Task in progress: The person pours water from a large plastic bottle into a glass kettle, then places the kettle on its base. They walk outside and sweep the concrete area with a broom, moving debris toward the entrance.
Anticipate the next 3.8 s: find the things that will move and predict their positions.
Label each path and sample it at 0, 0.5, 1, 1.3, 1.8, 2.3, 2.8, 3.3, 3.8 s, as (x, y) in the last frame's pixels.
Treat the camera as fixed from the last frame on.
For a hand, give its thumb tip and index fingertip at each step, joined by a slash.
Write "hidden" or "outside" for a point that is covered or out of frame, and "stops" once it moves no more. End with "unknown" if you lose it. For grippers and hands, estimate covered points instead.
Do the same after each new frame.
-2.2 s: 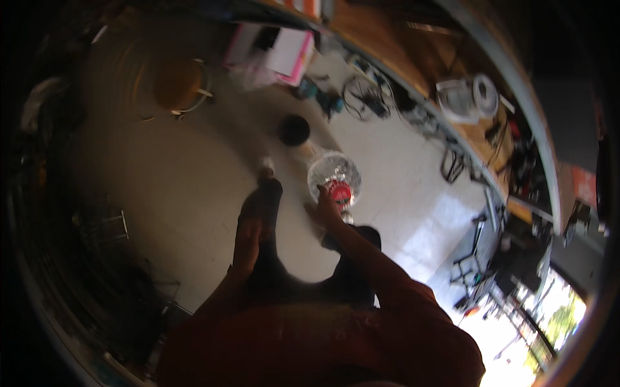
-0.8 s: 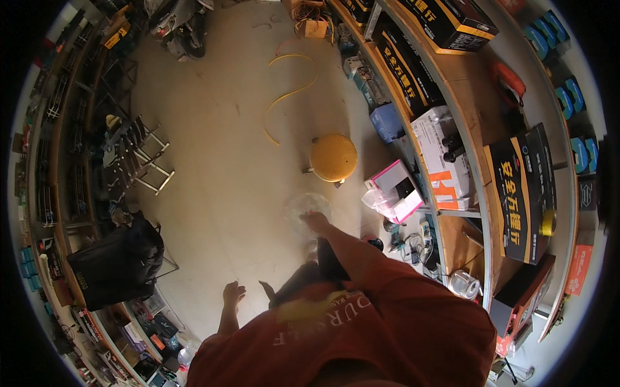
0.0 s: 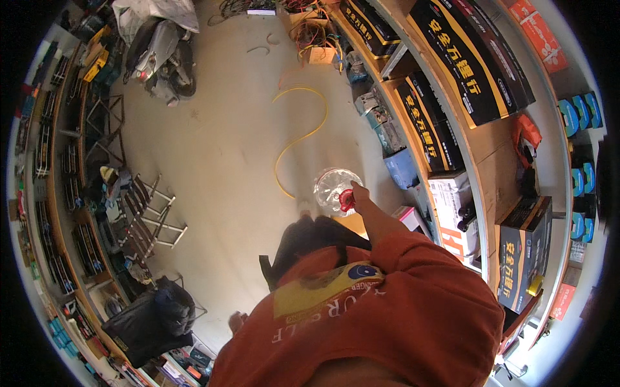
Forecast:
large clear plastic bottle with red handle: (338, 192) (359, 163) (353, 120) (336, 94) (335, 70) (336, 70) (336, 70) (336, 70) hidden
left hand: (244, 313)/(243, 315) (214, 235)/(215, 235) (201, 167)/(198, 173) (206, 147)/(208, 152) (201, 178)/(200, 183) (241, 79)/(241, 84) (285, 71)/(282, 74) (356, 206)/(353, 206) (362, 214)/(358, 212)
right hand: (351, 179)/(349, 188) (375, 147)/(371, 153) (360, 109)/(357, 113) (351, 80)/(349, 84) (356, 62)/(350, 65) (401, 65)/(384, 58) (296, 229)/(290, 223) (247, 277)/(246, 272) (271, 328)/(272, 321)

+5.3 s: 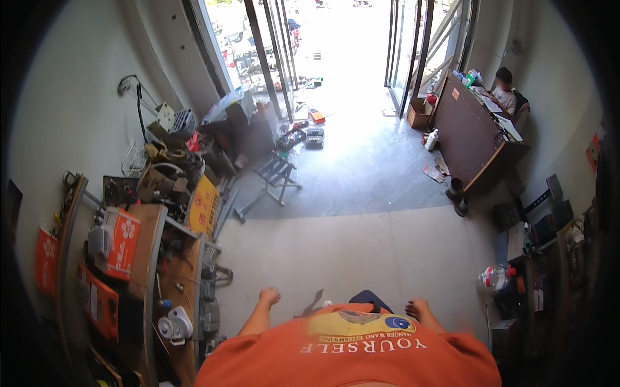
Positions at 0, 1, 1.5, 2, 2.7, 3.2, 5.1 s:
left hand: (275, 290)/(278, 290) (308, 194)/(310, 198) (326, 121)/(326, 125) (328, 112)/(329, 115) (334, 73)/(335, 75) (337, 71)/(338, 73) unknown
right hand: (410, 300)/(407, 301) (380, 140)/(380, 143) (427, 166)/(427, 169) (389, 85)/(389, 87) (401, 88)/(401, 90) (384, 64)/(384, 65) (360, 45)/(361, 47)

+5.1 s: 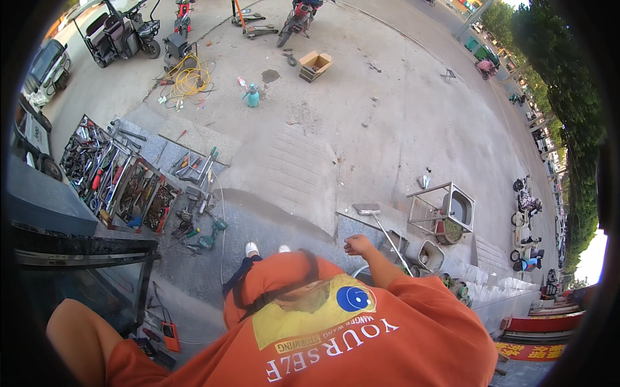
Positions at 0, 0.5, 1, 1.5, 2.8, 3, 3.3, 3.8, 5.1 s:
right hand: (345, 240)/(344, 243) (340, 239)/(339, 240) (334, 245)/(333, 246) (331, 246)/(329, 248) (347, 227)/(346, 230) (346, 226)/(347, 229) (352, 171)/(350, 174) (362, 140)/(361, 143) (390, 94)/(388, 97)

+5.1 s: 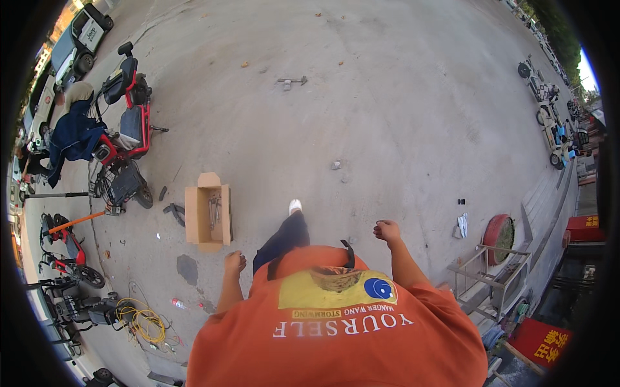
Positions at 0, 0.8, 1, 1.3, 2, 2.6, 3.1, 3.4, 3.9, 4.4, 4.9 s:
larger chunk of concrete: (287, 87) (287, 87) (287, 87) (287, 87) (287, 87) (287, 87) (289, 89) (284, 75) (301, 55) (304, 55) (306, 56)
smaller chunk of concrete: hidden (288, 83) (288, 83) (288, 83) (288, 83) (288, 83) (288, 86) (276, 71) (297, 46) (301, 49) (301, 50)
left hand: (240, 250)/(240, 250) (244, 87)/(243, 91) (241, 75)/(241, 79) (255, 36)/(254, 40) (256, 51)/(256, 53) (257, 78)/(259, 75) (258, 83)/(261, 81) (270, 81)/(272, 82) (284, 52)/(285, 54) (288, 86)/(290, 83) (291, 86)/(288, 86)
right hand: (378, 223)/(376, 223) (346, 98)/(344, 101) (335, 66)/(334, 69) (319, 81)/(320, 85) (296, 73)/(297, 78) (283, 92)/(289, 102) (282, 95)/(289, 102) (283, 84)/(280, 89) (299, 71)/(293, 66) (299, 64)/(295, 60) (300, 62)/(297, 60)

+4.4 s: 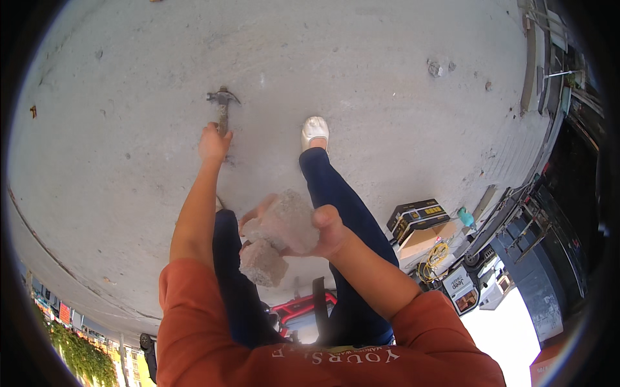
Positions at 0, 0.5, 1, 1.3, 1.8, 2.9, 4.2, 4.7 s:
claw hammer with wooden handle: (223, 118) (220, 127) (178, 215) (247, 318) hidden hidden hidden hidden
larger chunk of concrete: (288, 223) (274, 212) (400, 243) (494, 248) (532, 236) (546, 202) (547, 163) (545, 152)
smaller chunk of concrete: (263, 263) (271, 256) (445, 318) (530, 319) (575, 275) (588, 214) (586, 166) (584, 160)
left hand: (229, 133)/(214, 127) (226, 126)/(223, 131) (189, 209)/(184, 216) (271, 278)/(245, 297) unknown
right hand: (321, 219)/(257, 211) (308, 219)/(250, 202) (452, 275)/(425, 265) (529, 285)/(532, 278) (558, 268)/(566, 247) (576, 225)/(579, 204) (582, 181)/(581, 165) (582, 173)/(580, 158)

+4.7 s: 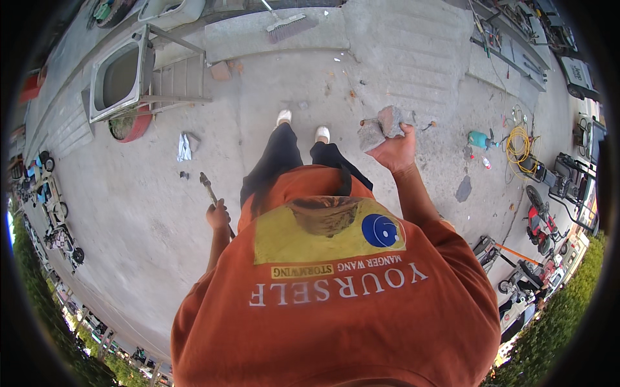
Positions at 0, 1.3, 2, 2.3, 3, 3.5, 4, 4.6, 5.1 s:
claw hammer with wooden handle: (214, 200) (191, 177) (185, 124) (167, 125) (165, 114) (182, 128) (213, 127) (203, 115) (193, 106)
larger chunk of concrete: (390, 121) (313, 71) (235, 68) stops
smaller chunk of concrete: (371, 136) (303, 83) hidden hidden hidden (231, 73) stops
broom with metal handle: (268, 7) (268, 7) (268, 7) (268, 7) (268, 7) (268, 7) outside outside outside
left hand: (221, 199)/(222, 206) (196, 173)/(198, 181) (189, 123)/(190, 133) (170, 124)/(169, 133) (168, 118)/(165, 126) (186, 131)/(182, 140) (216, 127)/(212, 134) (206, 115)/(203, 124) (197, 108)/(196, 115)
right hand: (405, 125)/(374, 112) (285, 29)/(277, 40) (266, 38)/(277, 34) (293, 55)/(298, 55) (290, 64)/(292, 67) (254, 2)/(254, 5) outside outside outside

